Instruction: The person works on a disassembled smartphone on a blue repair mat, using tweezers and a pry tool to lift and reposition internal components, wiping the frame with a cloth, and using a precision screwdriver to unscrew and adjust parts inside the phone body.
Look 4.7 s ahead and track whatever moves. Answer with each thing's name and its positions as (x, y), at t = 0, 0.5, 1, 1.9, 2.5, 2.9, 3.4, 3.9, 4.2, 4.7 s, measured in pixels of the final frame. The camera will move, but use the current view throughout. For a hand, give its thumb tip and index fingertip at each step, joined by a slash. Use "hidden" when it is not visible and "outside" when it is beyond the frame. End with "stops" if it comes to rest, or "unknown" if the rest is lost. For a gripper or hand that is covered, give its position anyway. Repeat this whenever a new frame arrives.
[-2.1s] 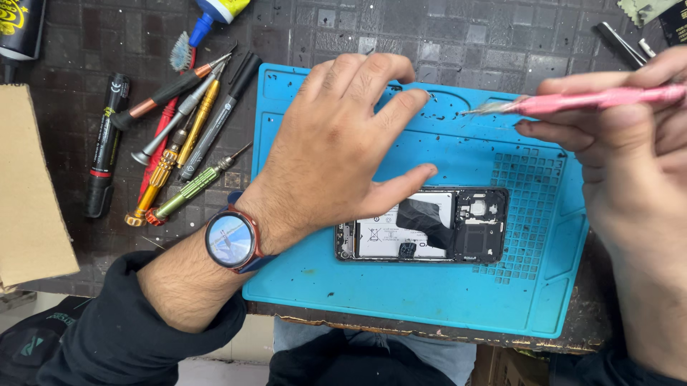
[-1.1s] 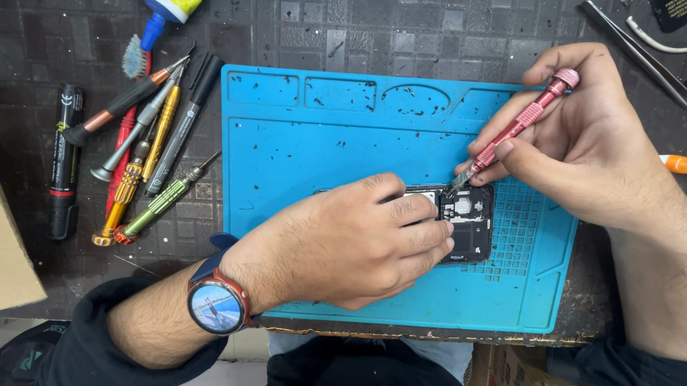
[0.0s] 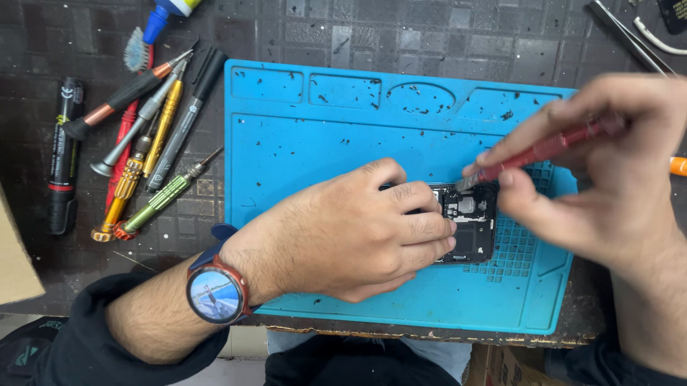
pink precision screwdriver: (542, 151) (524, 193) (514, 175) (518, 178) (506, 178) (506, 178) (516, 183) stops
disassembled black smartphone: (410, 222) (408, 214) (406, 206) stops
left hand: (415, 270)/(443, 237) (406, 262)/(442, 239) (406, 254)/(442, 232) (409, 249)/(437, 230) stops
right hand: (508, 158)/(580, 107) (509, 184)/(553, 136) (535, 166)/(577, 157) (514, 183)/(588, 168) (502, 181)/(570, 163) (513, 175)/(575, 159) (504, 188)/(572, 175) (496, 181)/(563, 172) (503, 185)/(574, 172) (506, 176)/(563, 171)

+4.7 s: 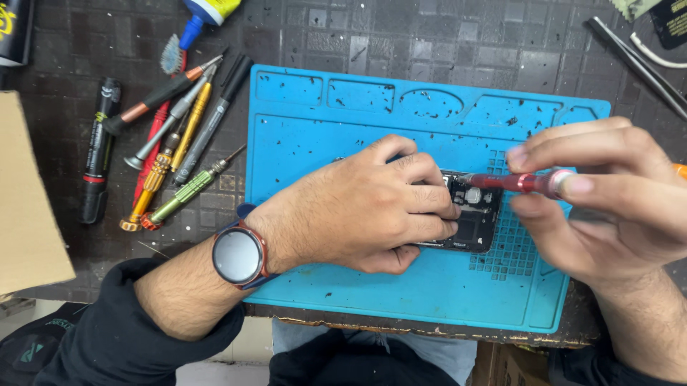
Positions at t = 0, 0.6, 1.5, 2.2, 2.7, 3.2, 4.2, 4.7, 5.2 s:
pink precision screwdriver: (515, 183) (510, 186) (516, 183) (535, 114) (526, 112) (593, 84) (553, 123) (526, 136) (530, 136)
left hand: (413, 249)/(444, 232) (410, 252)/(442, 233) (410, 252)/(442, 233) (412, 251)/(444, 232) (413, 253)/(443, 231) (417, 245)/(414, 211) (443, 230)/(441, 180) (437, 206)/(432, 186) (437, 204)/(432, 185)
right hand: (509, 180)/(564, 174) (498, 181)/(559, 174) (506, 188)/(579, 173) (556, 130)/(592, 109) (555, 129)/(589, 109) (665, 115)/(594, 98) (529, 129)/(606, 73) (499, 147)/(571, 91) (500, 148)/(574, 93)

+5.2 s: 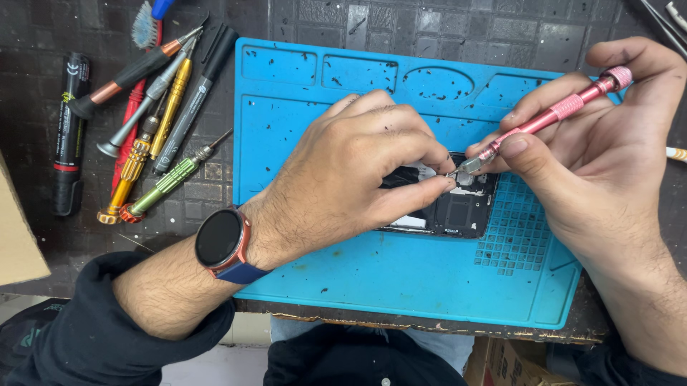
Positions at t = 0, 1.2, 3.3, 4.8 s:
pink precision screwdriver: (542, 120) (580, 96) (583, 95) (554, 162)
right hand: (509, 133)/(593, 72) (553, 115)/(610, 36) (549, 114)/(561, 84) (539, 185)/(619, 153)

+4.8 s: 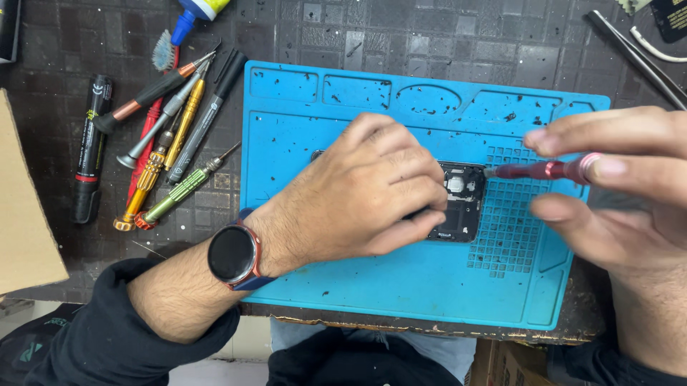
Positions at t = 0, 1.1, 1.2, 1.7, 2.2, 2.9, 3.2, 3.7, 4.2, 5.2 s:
left hand: (435, 220)/(427, 205) (431, 257)/(455, 239) (441, 263)/(456, 240) (438, 264)/(448, 244) (438, 265)/(438, 245) (431, 266)/(439, 244) (431, 264)/(441, 244) (428, 259)/(437, 246) (428, 258)/(435, 247) (434, 256)/(451, 243)

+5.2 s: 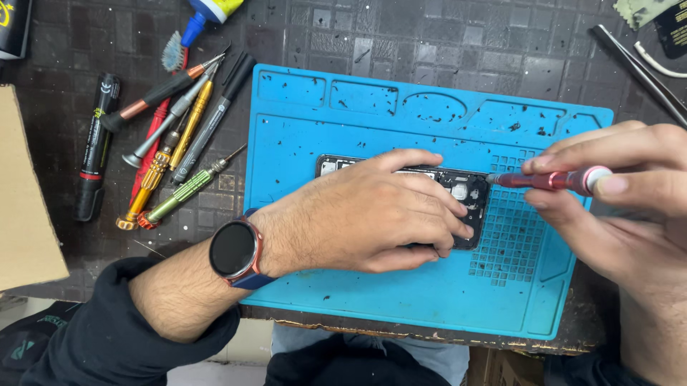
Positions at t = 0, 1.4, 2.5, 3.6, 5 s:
pink precision screwdriver: (550, 180) (578, 207) (505, 190) (511, 206) (478, 258)
left hand: (435, 263)/(453, 250) (443, 192)/(458, 176) (418, 278)/(453, 197) (422, 266)/(446, 193) (423, 246)/(442, 185)
right hand: (531, 190)/(598, 175) (591, 207)/(604, 196) (498, 185)/(532, 133) (497, 211)/(548, 170) (477, 261)/(507, 260)

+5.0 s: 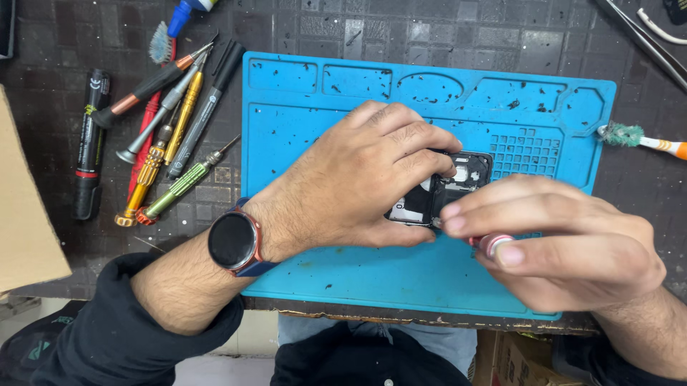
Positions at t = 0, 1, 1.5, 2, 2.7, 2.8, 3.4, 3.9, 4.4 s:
pink precision screwdriver: (480, 241) (479, 249) (477, 249) (482, 249) (476, 245) (473, 239) (589, 138) (537, 81) (535, 83)
right hand: (480, 244)/(509, 241) (474, 265)/(504, 259) (476, 259)/(491, 253) (473, 262)/(486, 246) (473, 254)/(482, 237) (470, 253)/(488, 242) (567, 149)/(582, 143) (564, 84)/(595, 79) (567, 87)/(585, 79)

